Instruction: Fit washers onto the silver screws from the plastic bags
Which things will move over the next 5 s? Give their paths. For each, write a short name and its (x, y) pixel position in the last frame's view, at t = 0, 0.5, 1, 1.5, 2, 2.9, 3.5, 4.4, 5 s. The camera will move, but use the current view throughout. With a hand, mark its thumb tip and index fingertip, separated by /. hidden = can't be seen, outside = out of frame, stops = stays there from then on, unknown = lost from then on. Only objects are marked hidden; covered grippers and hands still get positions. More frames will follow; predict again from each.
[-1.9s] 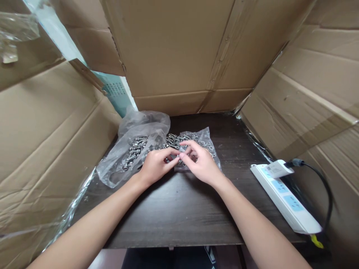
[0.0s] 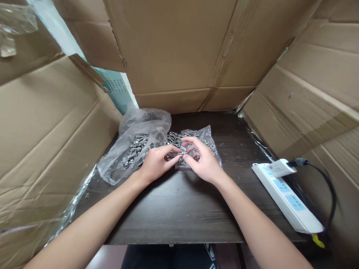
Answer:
right hand: (185, 155)/(180, 142) (185, 149)/(181, 148) (182, 155)/(181, 141) (188, 147)/(183, 144) (183, 154)/(182, 139) (188, 147)/(184, 143) (186, 148)/(183, 143) (181, 157)/(180, 138) (187, 147)/(183, 143)

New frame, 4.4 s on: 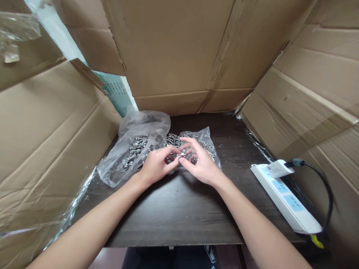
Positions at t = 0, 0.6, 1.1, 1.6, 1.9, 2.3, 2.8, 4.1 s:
right hand: (180, 159)/(179, 140) (186, 149)/(182, 144) (182, 156)/(179, 143) (185, 151)/(181, 148) (184, 156)/(178, 148) (185, 158)/(179, 142) (182, 157)/(178, 145) (184, 159)/(178, 148)

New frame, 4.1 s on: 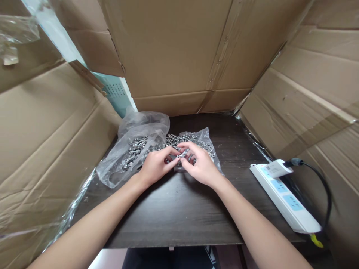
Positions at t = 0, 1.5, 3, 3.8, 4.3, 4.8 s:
right hand: (183, 159)/(177, 148) (184, 160)/(179, 139) (182, 156)/(177, 147) (183, 156)/(177, 149) stops

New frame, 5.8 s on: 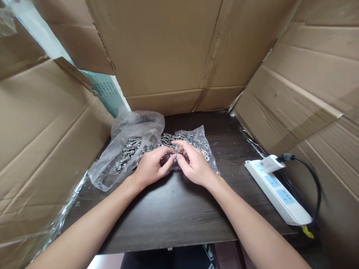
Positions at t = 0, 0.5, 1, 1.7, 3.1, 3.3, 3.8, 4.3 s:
right hand: (179, 156)/(172, 144) (180, 154)/(172, 145) (180, 156)/(172, 146) (179, 157)/(172, 146) (178, 159)/(171, 146) (178, 159)/(171, 147) (178, 155)/(172, 153) (177, 158)/(171, 148)

